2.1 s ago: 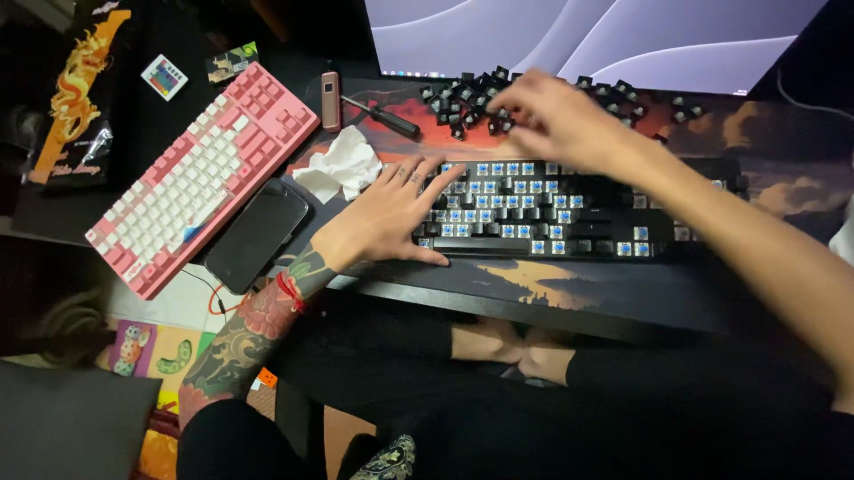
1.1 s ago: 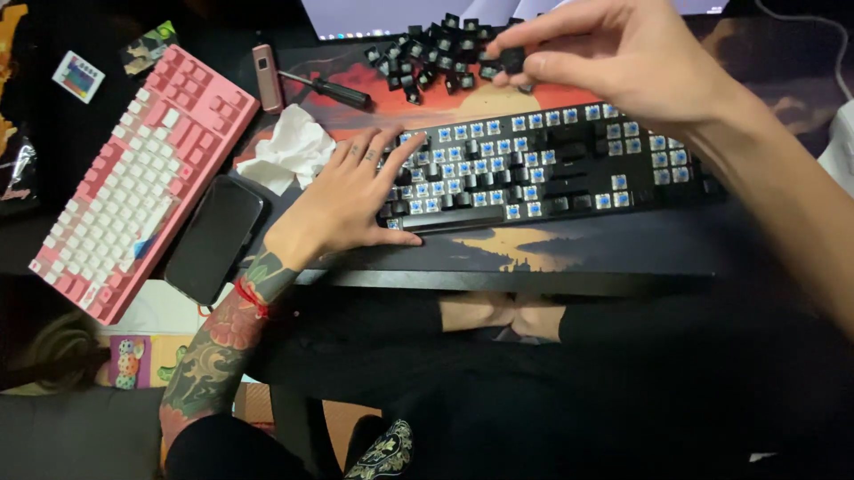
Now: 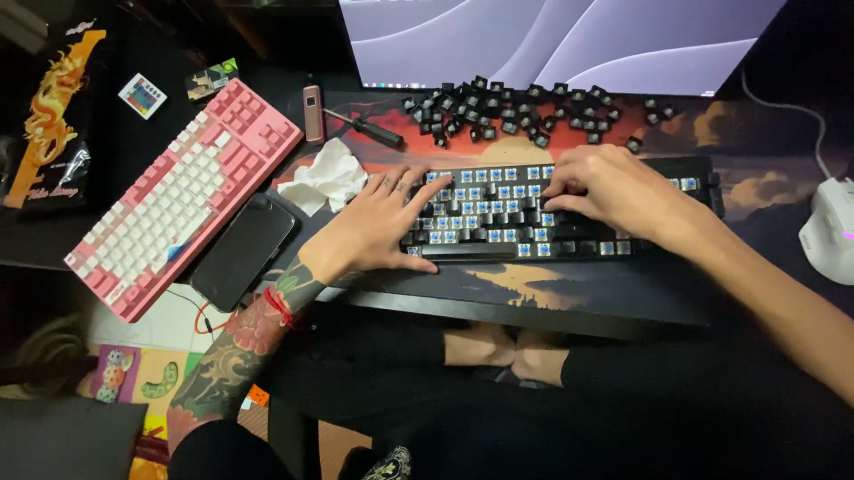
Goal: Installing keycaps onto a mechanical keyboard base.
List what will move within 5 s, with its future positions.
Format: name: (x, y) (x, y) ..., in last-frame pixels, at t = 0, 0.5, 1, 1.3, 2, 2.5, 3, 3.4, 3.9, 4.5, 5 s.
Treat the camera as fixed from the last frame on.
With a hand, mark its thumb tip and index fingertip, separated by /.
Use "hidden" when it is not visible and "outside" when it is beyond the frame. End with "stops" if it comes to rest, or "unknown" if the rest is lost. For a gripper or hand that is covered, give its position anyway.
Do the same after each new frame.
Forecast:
black keycap: hidden hidden hidden hidden (500, 128) (548, 170) (541, 221) hidden hidden hidden hidden
left hand: (431, 277)/(445, 177) (435, 277)/(450, 176) (437, 270)/(448, 172) (439, 270)/(449, 170) (439, 270)/(440, 163) (439, 274)/(443, 165) (441, 270)/(449, 163) (441, 270)/(449, 162) (442, 273)/(439, 161) (431, 212)/(436, 165) (433, 216)/(439, 166)
right hand: (559, 209)/(560, 204) (560, 212)/(567, 198) (557, 208)/(555, 194) (556, 207)/(559, 198) (513, 140)/(503, 117) (566, 168)/(536, 156) (563, 232)/(545, 218) (540, 251)/(521, 221) (528, 260)/(512, 227) (529, 255)/(537, 243) (526, 258)/(537, 251)

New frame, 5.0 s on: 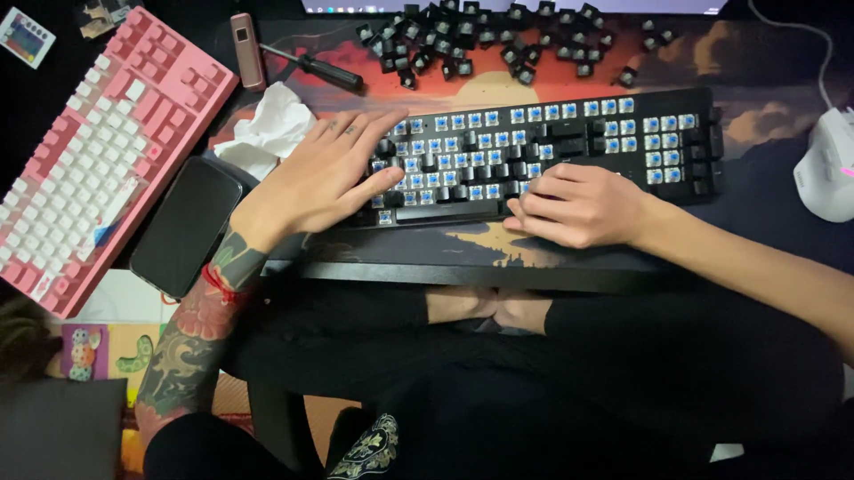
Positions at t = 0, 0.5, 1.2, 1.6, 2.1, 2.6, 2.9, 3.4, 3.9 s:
black keycap: hidden hidden (485, 36) (478, 34) (521, 6) (504, 67) (502, 150) (518, 142) hidden
right hand: (506, 212)/(518, 204) (507, 227)/(520, 209) (496, 45)/(495, 19) (486, 38)/(487, 32) (531, 21)/outside (500, 109)/(498, 47) (506, 171)/(488, 127) (533, 162)/(508, 142) (552, 211)/(545, 189)

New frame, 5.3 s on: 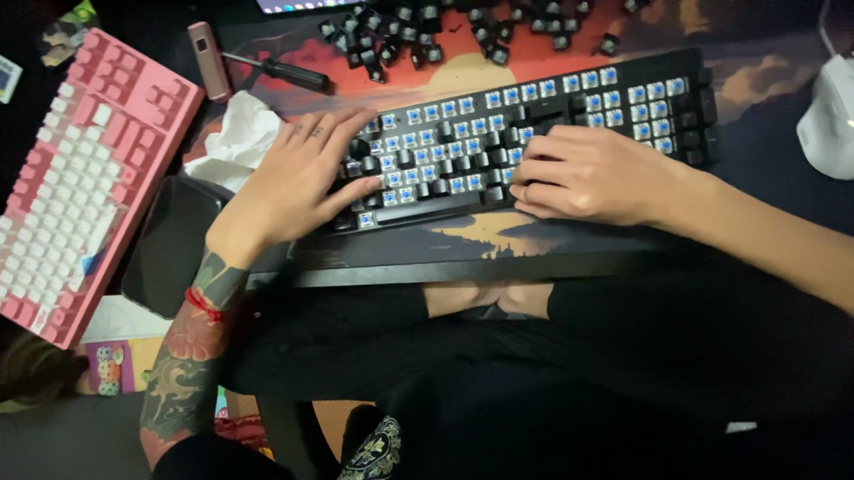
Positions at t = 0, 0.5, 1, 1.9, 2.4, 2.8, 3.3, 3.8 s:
black keycap: hidden hidden hidden (455, 11) (504, 89) (504, 88) (469, 92) (462, 97)
left hand: (373, 186)/(368, 115) (378, 185)/(363, 109) (388, 242)/(368, 112) (382, 223)/(370, 107) stops
right hand: (513, 201)/(535, 189) (524, 200)/(523, 191) (522, 199)/(522, 188) (456, 21)/outside (509, 81)/(506, 66) (521, 90)/(508, 69) (482, 100)/(476, 77) (475, 99)/(480, 79)

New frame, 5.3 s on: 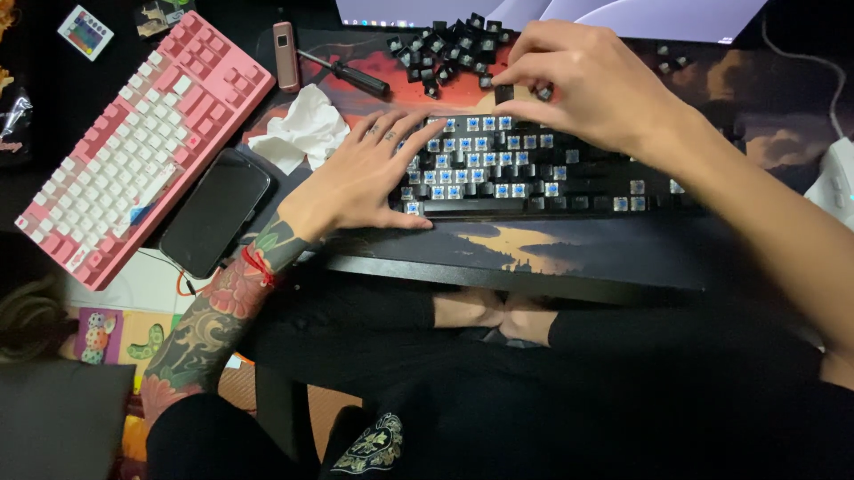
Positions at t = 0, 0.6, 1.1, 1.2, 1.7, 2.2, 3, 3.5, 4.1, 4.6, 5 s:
crumpled white tissue: (302, 129) (302, 129) (302, 129) (302, 129) (302, 129) (302, 129) (302, 129) (302, 129) (297, 129) (301, 105) (314, 100)
black keycap: (504, 95) (486, 125) (480, 133) (480, 133) (476, 136) hidden hidden hidden hidden hidden hidden
black keycap: hidden hidden hidden hidden hidden (418, 90) (393, 104) hidden hidden (411, 147) (402, 145)
left hand: (433, 224)/(437, 118) (432, 224)/(438, 116) (426, 228)/(437, 119) (425, 227)/(435, 121) (429, 217)/(432, 118) (430, 222)/(422, 109) (418, 209)/(392, 108) (415, 217)/(393, 114) (346, 138)/(337, 109) (331, 122)/(310, 107) (340, 95)/(315, 90)
right hand: (510, 102)/(510, 84) (494, 138)/(486, 114) (488, 146)/(490, 132) (487, 147)/(489, 132) (482, 146)/(484, 130) (434, 82)/(434, 77) (423, 110)/(407, 94) (426, 145)/(406, 144) (412, 149)/(420, 151) (428, 178)/(404, 154) (439, 178)/(406, 149)

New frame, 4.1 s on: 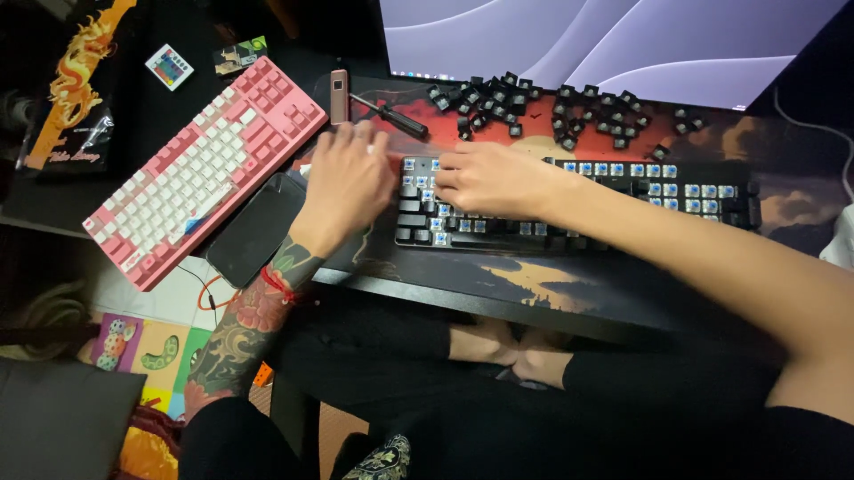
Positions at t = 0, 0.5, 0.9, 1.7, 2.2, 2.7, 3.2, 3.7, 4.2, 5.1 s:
crumpled white tissue: (340, 160) (346, 139) (359, 136) (394, 128) (394, 125) (394, 128) (399, 125) (432, 118) (477, 182) (471, 179)
left hand: (383, 171)/(378, 146) (371, 156)/(355, 142) (385, 133)/(364, 127) (402, 139)/(387, 126) (399, 135)/(385, 129) (394, 135)/(381, 127) (399, 132)/(389, 122) (428, 144)/(431, 124) (465, 197)/(477, 157) (450, 174)/(492, 167)
right hand: (444, 186)/(450, 188) (457, 212)/(436, 189) (466, 213)/(439, 185) (451, 213)/(440, 194) (455, 211)/(433, 189) (461, 212)/(433, 187) (466, 216)/(441, 188) (459, 205)/(446, 183) (496, 186)/(477, 160) (479, 208)/(491, 139)

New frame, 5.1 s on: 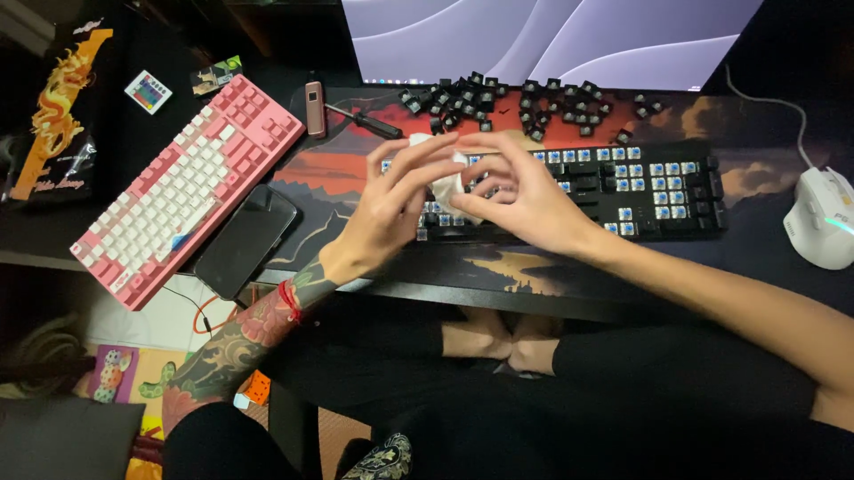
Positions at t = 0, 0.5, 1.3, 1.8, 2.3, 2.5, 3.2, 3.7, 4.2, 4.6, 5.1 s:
crumpled white tissue: (444, 176) (464, 220) (486, 219) (398, 168) (324, 169) stops
black keycap: hidden hidden hidden hidden hidden hidden (435, 137) (437, 204) stops
left hand: (425, 174)/(463, 163) (444, 200)/(472, 161) (463, 206)/(477, 168) (373, 154)/(384, 144) (353, 144)/(323, 167) (339, 167)/(336, 182) (381, 175)/(357, 164) (408, 225)/(429, 217) (410, 218)/(428, 213) stops
right hand: (456, 205)/(462, 139) (460, 197)/(446, 188) (475, 196)/(478, 187) (487, 166)/(474, 152) (461, 129)/(495, 137) (450, 107)/(474, 121) (446, 142)/(446, 124) (449, 215)/(455, 197) (447, 217)/(452, 202) stops

